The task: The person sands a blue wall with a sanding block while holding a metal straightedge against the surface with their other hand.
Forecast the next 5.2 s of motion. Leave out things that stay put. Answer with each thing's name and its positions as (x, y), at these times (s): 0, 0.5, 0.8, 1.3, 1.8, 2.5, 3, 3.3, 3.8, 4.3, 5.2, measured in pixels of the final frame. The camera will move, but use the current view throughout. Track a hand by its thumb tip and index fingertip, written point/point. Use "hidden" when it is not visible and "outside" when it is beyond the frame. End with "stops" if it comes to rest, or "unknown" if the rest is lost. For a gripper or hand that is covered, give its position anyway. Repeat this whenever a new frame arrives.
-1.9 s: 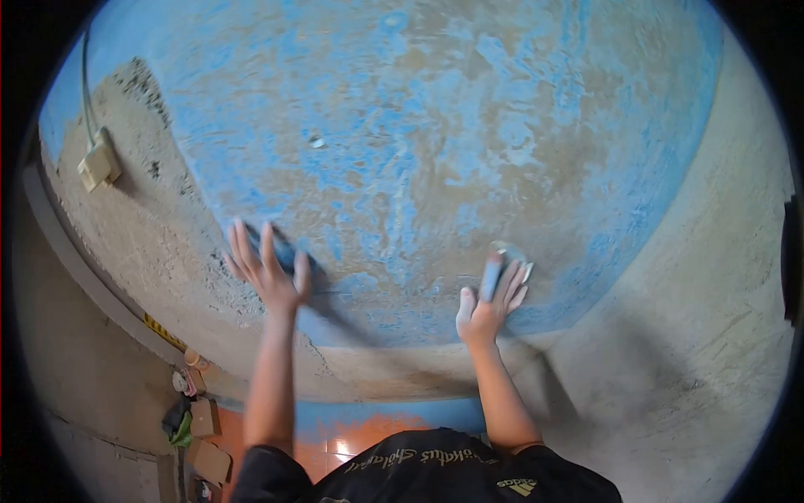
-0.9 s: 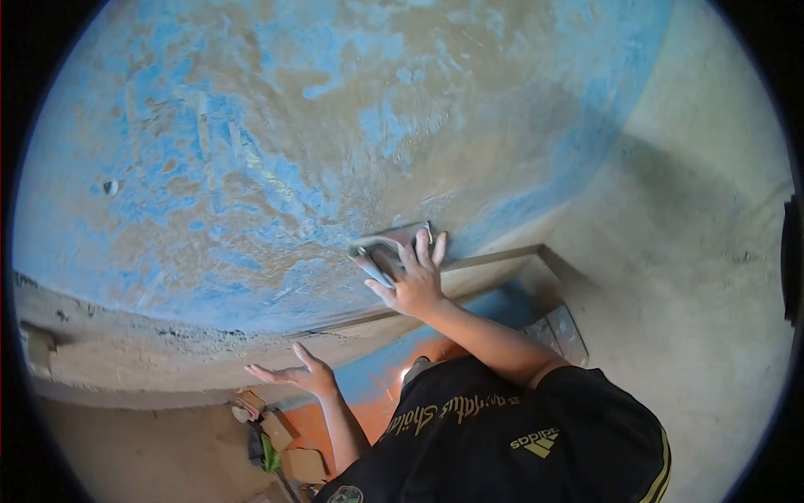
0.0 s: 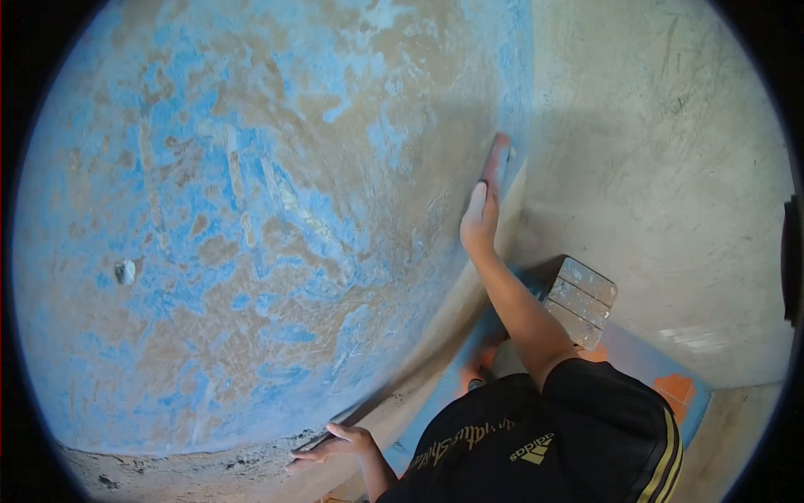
sanding block with handle: (498, 163) (501, 157) (502, 143) (513, 107) (512, 104) (509, 154) (519, 119) (501, 125) (518, 136) (498, 125) (513, 102)
right hand: (470, 193)/(475, 178) (473, 186)/(478, 174) (479, 176)/(486, 156) (496, 139)/(504, 101) (493, 136)/(496, 95) (492, 176)/(495, 139) (499, 127)/(505, 105) (490, 134)/(496, 101) (492, 152)/(500, 127) (479, 148)/(490, 108) (505, 113)/(499, 92)

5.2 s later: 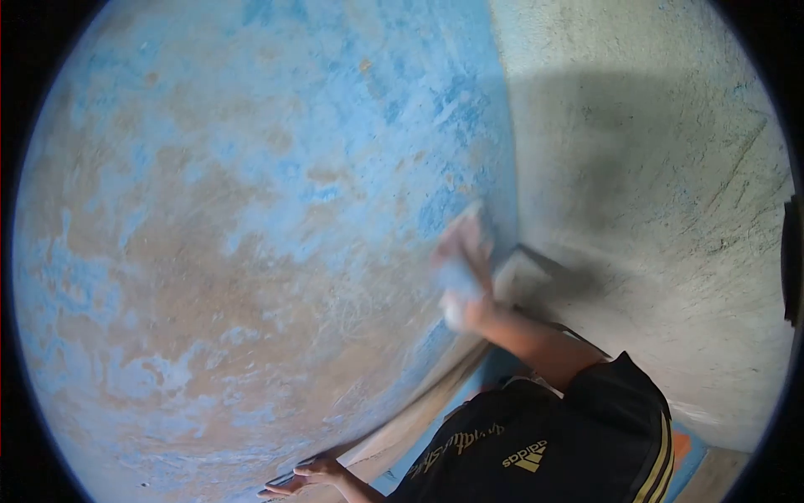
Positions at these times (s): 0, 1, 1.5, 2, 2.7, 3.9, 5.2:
sanding block with handle: (462, 254) (393, 349) (339, 388) (283, 444) (286, 428) (463, 179) (378, 387)
right hand: (447, 273)/(443, 239) (384, 375)/(376, 339) (350, 375)/(329, 351) (283, 443)/(258, 430) (296, 423)/(264, 415) (417, 215)/(423, 154) (343, 420)/(334, 401)

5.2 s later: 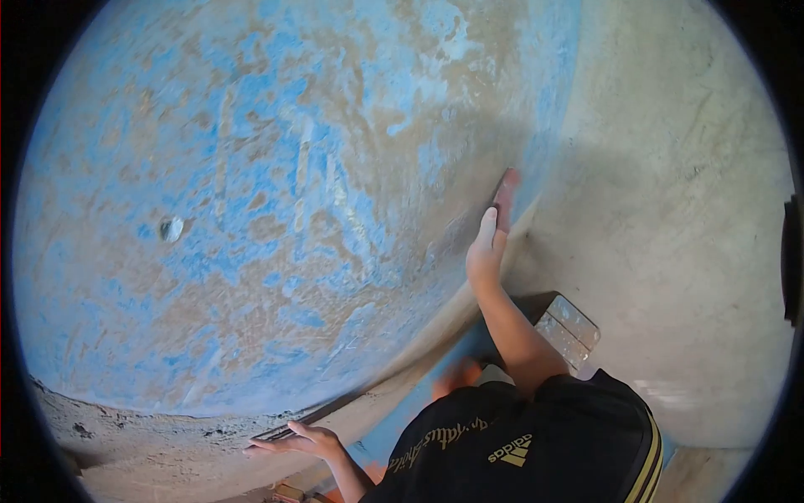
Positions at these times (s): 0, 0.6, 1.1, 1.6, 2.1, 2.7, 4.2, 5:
sanding block with handle: (505, 197) (486, 226) (478, 212) (525, 145) (562, 117) (557, 117) (555, 118) (564, 111)
left hand: (286, 418)/(247, 438) (300, 424)/(251, 437) (292, 418)/(252, 432) (286, 416)/(256, 436) (333, 379)/(293, 405) (356, 365)/(311, 390) unknown
right hand: (440, 260)/(453, 217) (439, 276)/(437, 245) (488, 224)/(485, 193) (515, 167)/(515, 134) (526, 143)/(534, 114) (534, 130)/(527, 120) (539, 122)/(542, 100) (546, 123)/(543, 98)

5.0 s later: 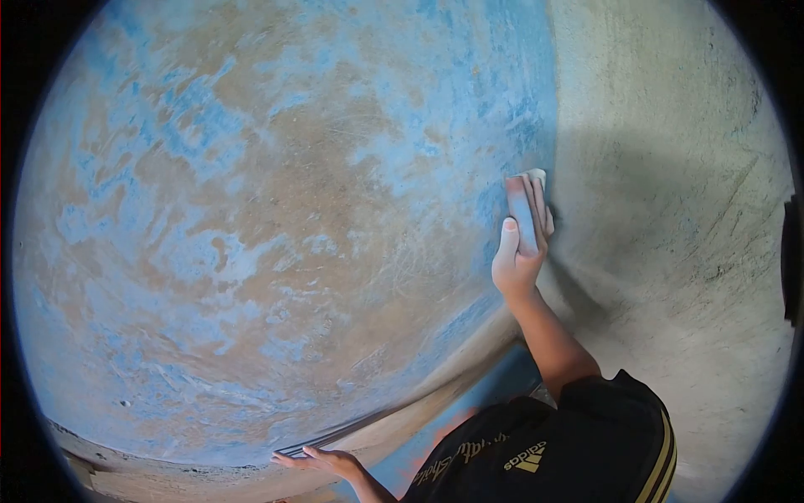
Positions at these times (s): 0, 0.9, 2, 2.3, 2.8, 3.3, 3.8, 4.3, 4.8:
sanding block with handle: (525, 209) (502, 221) (451, 269) (459, 263) (522, 194) (510, 201) (463, 249) (497, 223) (438, 299)
right hand: (499, 228)/(496, 192) (487, 240)/(481, 204) (463, 276)/(446, 249) (474, 266)/(462, 233) (492, 218)/(492, 179) (503, 211)/(491, 182) (491, 236)/(481, 205) (474, 234)/(483, 196) (406, 324)/(412, 288)

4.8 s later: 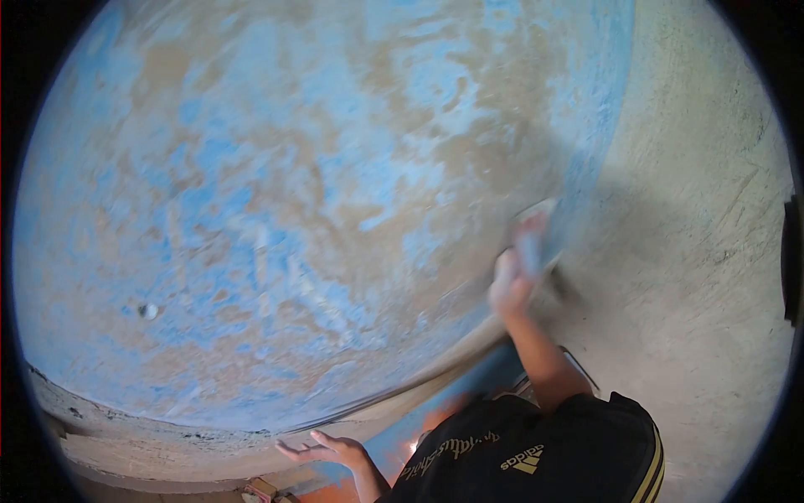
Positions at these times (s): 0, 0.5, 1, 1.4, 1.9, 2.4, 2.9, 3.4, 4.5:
sanding block with handle: (530, 236) (414, 301) (429, 303) (469, 268) (528, 214) (565, 167) (561, 147) (595, 135) (326, 372)
left hand: (310, 430)/(277, 442) (239, 453)/(207, 451) (241, 463)/(210, 453) (240, 460)/(212, 451) (244, 459)/(215, 454) (272, 432)/(237, 437) (296, 429)/(257, 433) (310, 447)/(271, 449) (241, 465)/(210, 467)
right hand: (493, 260)/(508, 223) (402, 315)/(404, 278) (400, 326)/(404, 290) (443, 278)/(459, 253) (491, 224)/(518, 179) (541, 185)/(551, 146) (551, 164)/(545, 135) (565, 139)/(576, 99) (309, 373)/(292, 352)

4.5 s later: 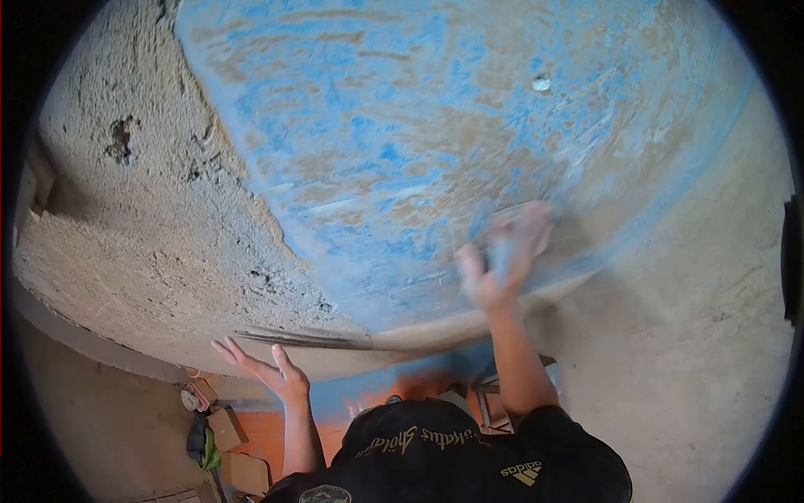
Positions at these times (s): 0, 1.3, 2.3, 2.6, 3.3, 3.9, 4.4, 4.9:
sanding block with handle: (513, 241) (462, 257) (602, 222) (609, 223) (643, 229) (605, 246) (570, 242) (585, 245)
left hand: (273, 344)/(224, 337) (279, 344)/(233, 331) (392, 309)/(327, 300) (429, 302)/(371, 292) (454, 303)/(403, 292) (421, 309)/(366, 301) (307, 337)/(251, 332) (262, 334)/(214, 325)
right hand: (472, 244)/(504, 209) (431, 275)/(439, 242) (593, 231)/(608, 208) (606, 222)/(617, 206) (627, 226)/(639, 214) (588, 250)/(604, 231) (559, 248)/(570, 224) (558, 234)/(591, 219)

